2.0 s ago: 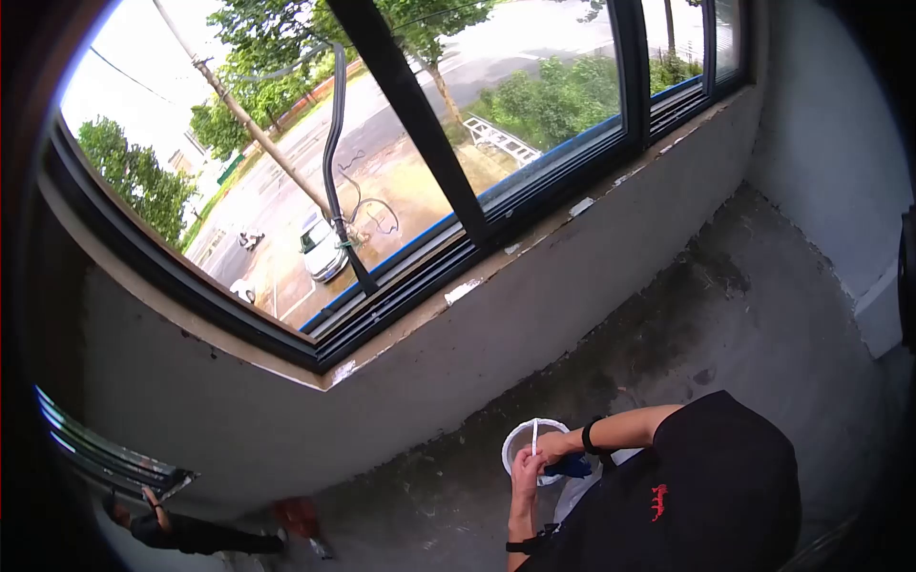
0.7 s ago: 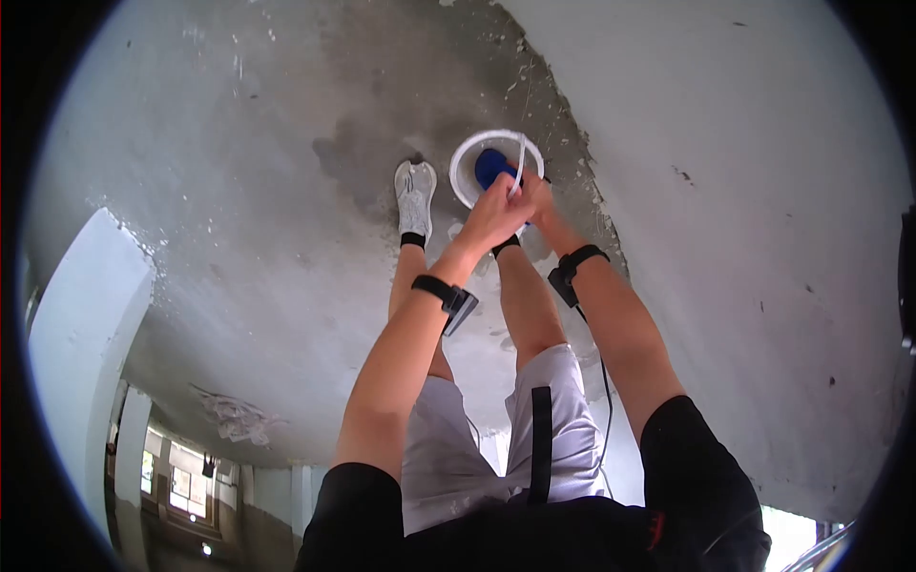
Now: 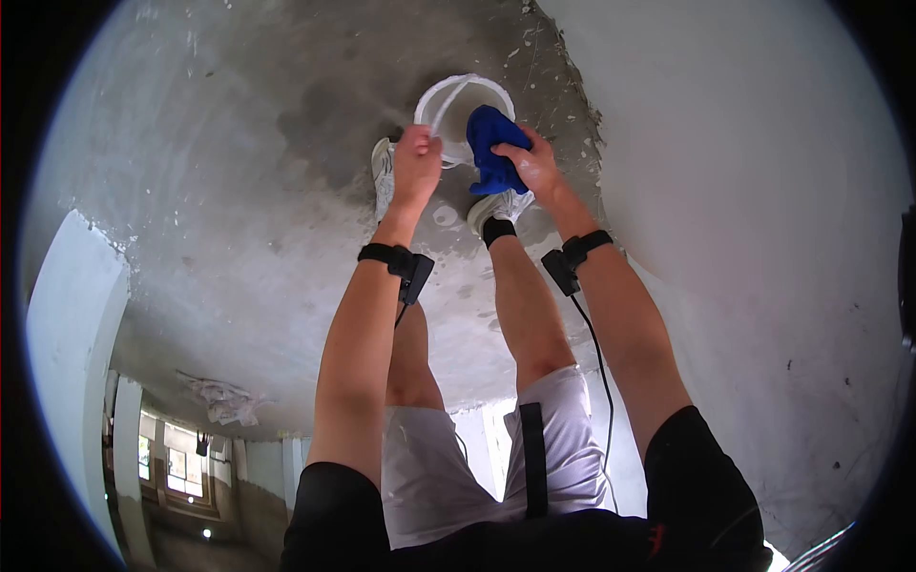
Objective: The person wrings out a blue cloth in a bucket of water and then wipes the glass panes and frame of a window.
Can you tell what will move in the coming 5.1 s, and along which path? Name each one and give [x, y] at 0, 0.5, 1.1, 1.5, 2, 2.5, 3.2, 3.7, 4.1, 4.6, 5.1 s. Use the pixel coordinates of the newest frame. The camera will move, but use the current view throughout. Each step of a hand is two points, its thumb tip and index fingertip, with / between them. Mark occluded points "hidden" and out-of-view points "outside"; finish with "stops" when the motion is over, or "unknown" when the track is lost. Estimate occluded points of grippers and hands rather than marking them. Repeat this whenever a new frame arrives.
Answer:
blue cloth: [495, 147] [487, 146] [499, 145] [494, 153] [481, 123] [490, 131] [496, 161] [497, 159] [491, 153] [489, 119] [511, 129]
left hand: [441, 140]/[434, 129] [486, 115]/[483, 112] [491, 110]/[499, 117] [508, 126]/[502, 100] [502, 111]/[482, 111] [494, 102]/[470, 98] [525, 139]/[518, 123] [505, 149]/[510, 130] [525, 148]/[503, 132] [506, 124]/[487, 113] [529, 124]/[511, 111]
right hand: [495, 147]/[504, 129] [493, 154]/[489, 130] [542, 111]/[480, 128] [489, 172]/[482, 131] [457, 167]/[483, 124] [472, 156]/[501, 117] [491, 175]/[488, 148] [530, 157]/[488, 148] [474, 196]/[468, 175] [472, 178]/[491, 144] [502, 173]/[536, 138]

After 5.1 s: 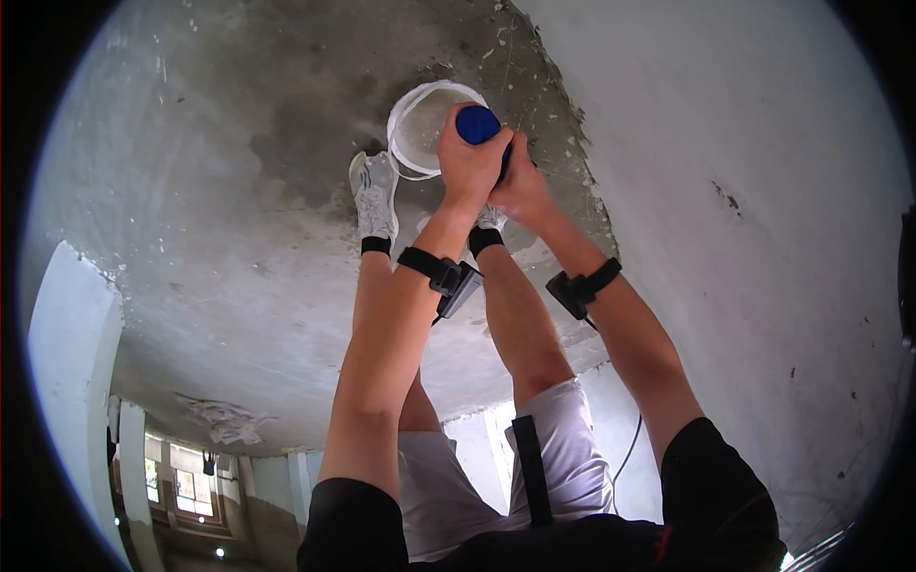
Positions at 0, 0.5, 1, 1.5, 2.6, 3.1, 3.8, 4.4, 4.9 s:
blue cloth: [482, 133] [499, 152] [485, 123] [486, 137] [497, 162] outside hidden outside outside
left hand: [501, 126]/[481, 113] [520, 129]/[516, 113] [501, 110]/[487, 94] [506, 87]/[488, 121] [520, 98]/[494, 121] unknown
right hand: [477, 181]/[511, 140] [493, 192]/[481, 178] [451, 176]/[460, 159] [447, 186]/[464, 159] [452, 204]/[471, 170] outside/[610, 527] unknown

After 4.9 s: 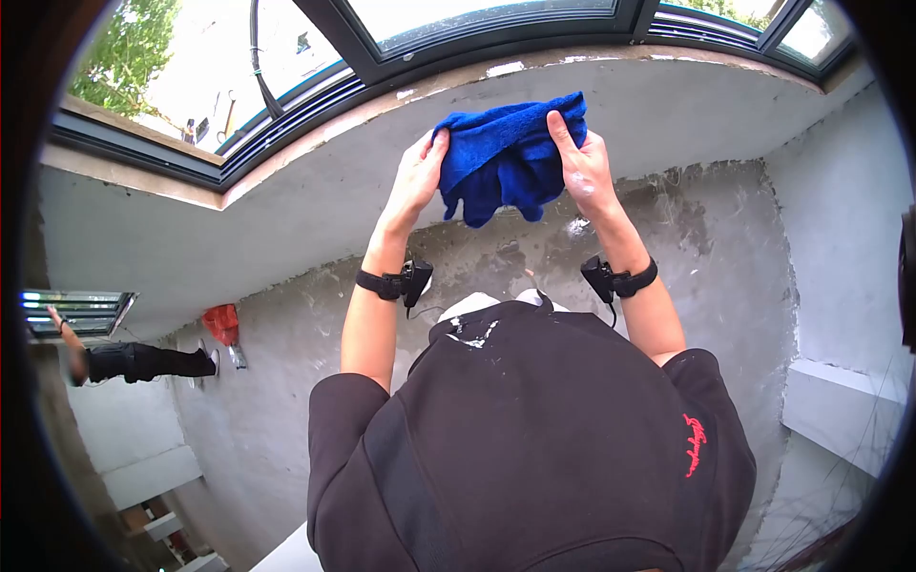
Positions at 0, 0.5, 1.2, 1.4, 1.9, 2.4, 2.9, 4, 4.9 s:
blue cloth: [505, 156] [467, 118] [488, 58] [517, 74] [517, 111] [481, 103] [458, 82] [516, 119] [497, 128]
left hand: [447, 131]/[460, 128] [385, 100]/[396, 118] [426, 51]/[451, 63] [456, 10]/[504, 18] [452, 102]/[457, 96] [376, 154]/[425, 158] [423, 137]/[470, 142] [434, 121]/[428, 96] [403, 122]/[401, 102]
right hand: [553, 115]/[542, 144] [507, 80]/[511, 94] outside [591, 96]/[595, 77] [597, 82]/[584, 80] [520, 68]/[506, 78] [493, 46]/[468, 54] [603, 72]/[586, 94] [595, 131]/[615, 99]

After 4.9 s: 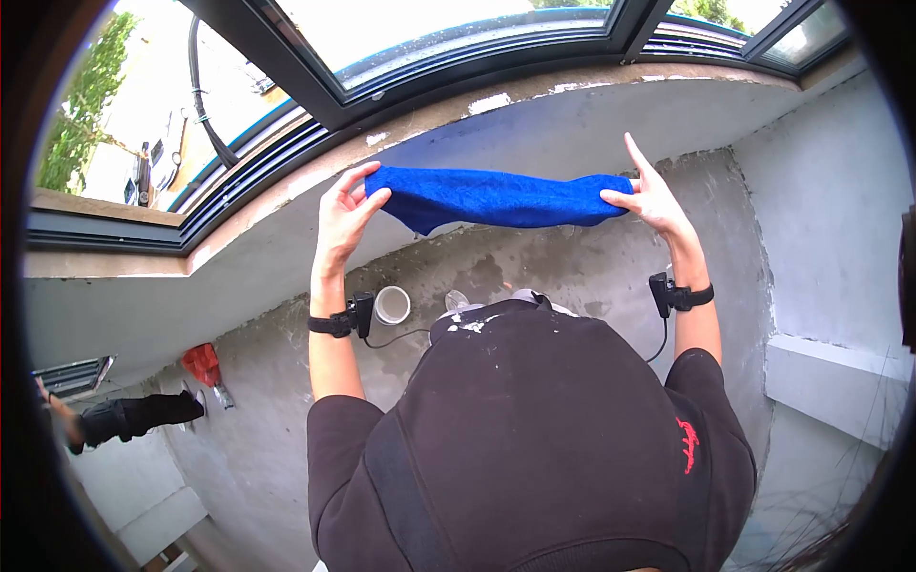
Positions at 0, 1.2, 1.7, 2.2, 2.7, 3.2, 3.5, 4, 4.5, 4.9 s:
blue cloth: [498, 197] [465, 203] [443, 210] [453, 235] [430, 187] [370, 237] [409, 232] [460, 234] [448, 205] [408, 236]
left hand: [387, 195]/[380, 166] [394, 178]/[392, 185] [433, 207]/[450, 192] [446, 243]/[429, 215] [375, 188]/[375, 182] [401, 141]/[397, 123] [412, 231]/[385, 187] [365, 351]/[353, 343] [213, 436]/[199, 430] [194, 367]/[184, 349]
right hand: [605, 195]/[622, 148] [531, 154]/[535, 170] [447, 210]/[452, 185] [461, 197]/[453, 190] [504, 154]/[499, 142] [384, 171]/[358, 103] [411, 207]/[392, 194] [490, 191]/[478, 178] [473, 162]/[457, 149] [441, 190]/[415, 173]

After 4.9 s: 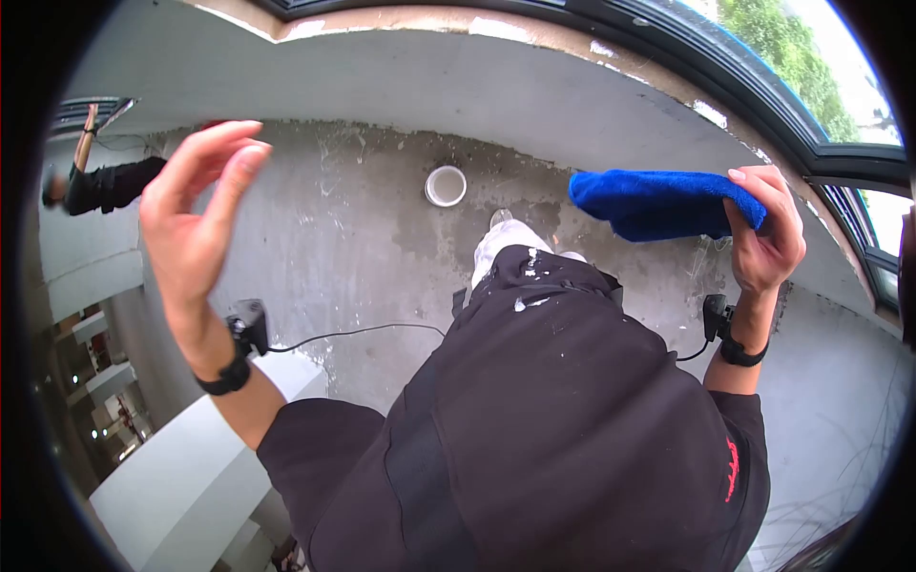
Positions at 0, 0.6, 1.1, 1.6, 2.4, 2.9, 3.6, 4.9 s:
blue cloth: [663, 202] hidden hidden hidden hidden hidden [722, 4] hidden

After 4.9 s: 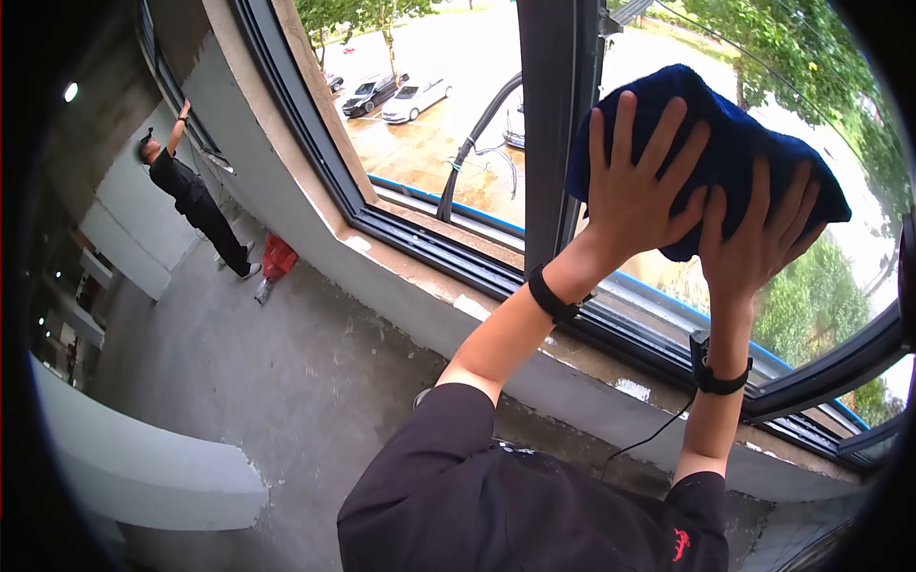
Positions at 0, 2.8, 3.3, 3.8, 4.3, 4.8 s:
blue cloth: [708, 164] hidden [689, 245] [755, 117] [757, 118] [751, 114]

